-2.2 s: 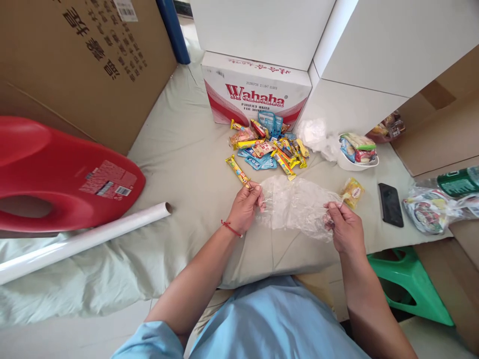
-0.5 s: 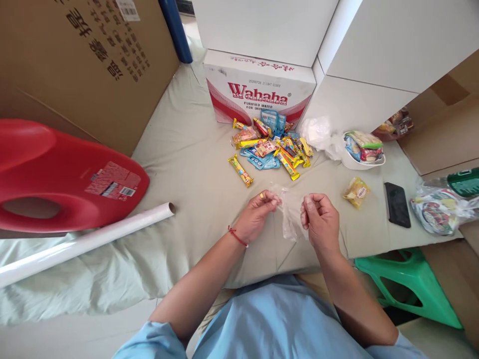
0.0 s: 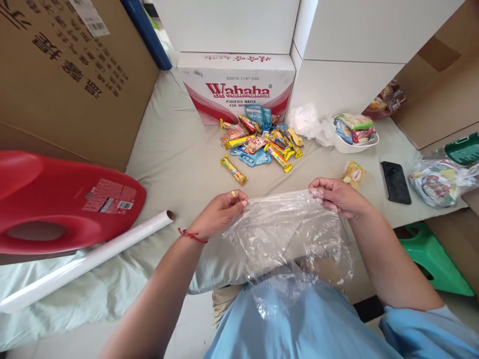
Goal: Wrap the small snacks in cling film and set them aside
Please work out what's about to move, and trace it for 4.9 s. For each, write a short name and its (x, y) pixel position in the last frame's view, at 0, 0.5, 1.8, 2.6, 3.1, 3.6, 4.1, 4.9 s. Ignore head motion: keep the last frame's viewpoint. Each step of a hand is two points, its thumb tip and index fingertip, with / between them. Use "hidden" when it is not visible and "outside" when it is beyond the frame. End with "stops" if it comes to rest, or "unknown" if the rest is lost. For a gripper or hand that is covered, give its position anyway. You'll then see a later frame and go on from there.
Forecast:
clear cling film sheet: (288, 239) (276, 211) (286, 212) stops
blue biscuit packets: (245, 156) (245, 156) (245, 156) (245, 156) (245, 156) (245, 156) (245, 156) (252, 147)
right hand: (309, 190)/(311, 193) (304, 201)/(305, 188) (318, 206)/(315, 192) (332, 199)/(334, 188) (316, 203)/(310, 191) (251, 162)/(254, 153) (245, 159)/(251, 147) (260, 146)/(260, 143)

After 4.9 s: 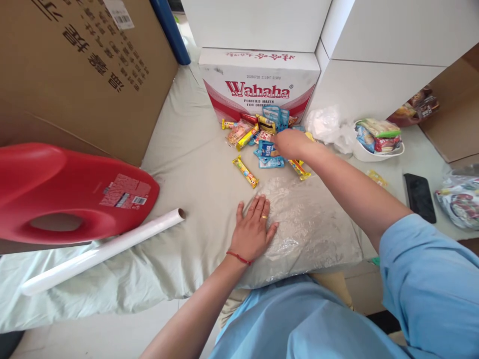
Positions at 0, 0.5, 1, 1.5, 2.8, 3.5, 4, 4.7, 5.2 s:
clear cling film sheet: (299, 227) (299, 227) (299, 227) (299, 227) (299, 227) (299, 227) (299, 227) (307, 216) (304, 213)
blue biscuit packets: (267, 149) (268, 138) (265, 148) (271, 143) (302, 213) (298, 212) (298, 215) (307, 215) (307, 215)
right hand: (275, 149)/(276, 145) (278, 141)/(275, 137) (271, 149)/(271, 146) (277, 144)/(278, 146) (318, 213)/(310, 208) (305, 216)/(297, 205) (300, 206)/(294, 206) (330, 232)/(321, 231) (317, 199)/(311, 203)

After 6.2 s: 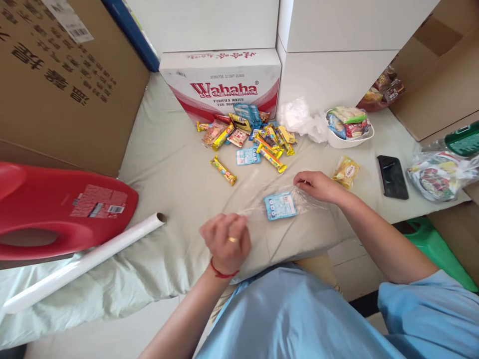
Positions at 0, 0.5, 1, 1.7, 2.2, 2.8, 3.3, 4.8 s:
clear cling film sheet: (280, 205) (285, 202) (284, 203) (280, 199) (284, 199) (284, 201) (280, 204) (268, 199)
blue biscuit packets: (280, 205) (280, 205) (280, 205) (280, 205) (280, 205) (280, 205) (279, 203) (269, 200)
left hand: (242, 223)/(249, 220) (267, 212)/(270, 201) (266, 214)/(272, 203) (266, 211)/(267, 198) (262, 209)/(265, 200) (263, 209)/(264, 199) (233, 197)/(231, 193) (279, 225)/(286, 213)
right hand: (299, 185)/(295, 188) (303, 186)/(301, 189) (265, 192)/(265, 190) (298, 214)/(289, 202) (296, 181)/(292, 180) (272, 176)/(272, 177) (281, 217)/(267, 216) (269, 190)/(268, 188)

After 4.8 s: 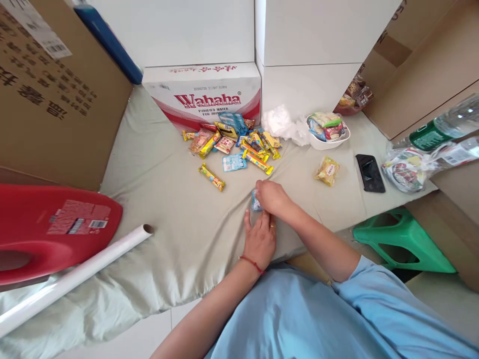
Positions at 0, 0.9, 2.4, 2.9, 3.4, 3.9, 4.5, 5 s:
clear cling film sheet: (257, 202) (312, 157) (308, 162) stops
blue biscuit packets: (257, 202) (311, 157) (308, 162) stops
clear cling film sheet: hidden (278, 120) (291, 172) (278, 211) (267, 215) (264, 229) (262, 236) (256, 227)
left hand: (269, 227)/(275, 214) (215, 260)/(221, 251) (218, 255)/(220, 252) (246, 216)/(242, 221) (249, 219)/(244, 223) (253, 222)/(247, 227) (251, 226)/(243, 229) (237, 216)/(232, 225)
right hand: (257, 193)/(256, 192) (318, 148)/(312, 145) (297, 174)/(303, 180) (281, 216)/(283, 222) (282, 220)/(284, 226) (276, 227)/(275, 222) (275, 220)/(277, 227) (285, 206)/(281, 217)

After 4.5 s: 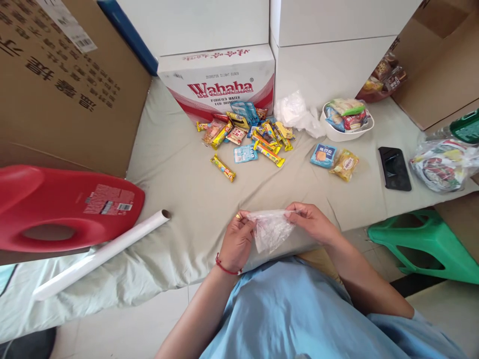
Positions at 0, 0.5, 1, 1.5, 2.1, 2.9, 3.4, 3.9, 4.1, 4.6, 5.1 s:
clear cling film sheet: (270, 228) (264, 220) (260, 214) (263, 217) (258, 223) (271, 209) (275, 206) (259, 209) (256, 200) (256, 199) (248, 199)
left hand: (260, 218)/(252, 220) (246, 208)/(241, 216) (249, 209)/(246, 216) (249, 212)/(250, 223) (237, 218)/(239, 213) (297, 244)/(290, 233) (278, 226)/(280, 229) (228, 208)/(223, 211) (208, 206)/(201, 211) stops
right hand: (284, 214)/(286, 221) (295, 200)/(290, 211) (263, 238)/(264, 230) (277, 224)/(277, 228) (293, 204)/(289, 204) (285, 207)/(292, 212) (291, 203)/(293, 211) (295, 211)/(296, 212) (298, 208)/(298, 210) (294, 192)/(287, 167) (280, 229)/(269, 209)

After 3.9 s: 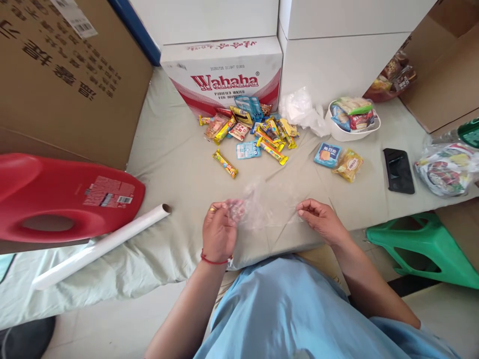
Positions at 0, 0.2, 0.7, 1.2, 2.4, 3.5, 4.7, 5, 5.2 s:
clear cling film sheet: (260, 206) (258, 198) (258, 196) (249, 196) (268, 209) (273, 199) (270, 207) stops
left hand: (230, 204)/(225, 207) (209, 201)/(202, 206) (211, 204)/(204, 209) (207, 205)/(201, 209) (230, 207)/(224, 207) (227, 221)/(231, 206) (247, 220)/(245, 197) stops
right hand: (297, 210)/(298, 211) (301, 207)/(300, 209) (297, 191)/(291, 165) (282, 228)/(271, 207) (306, 174)/(310, 177) (271, 230)/(260, 230) (266, 157)/(259, 159) (275, 153)/(273, 156) (262, 148)/(257, 147)

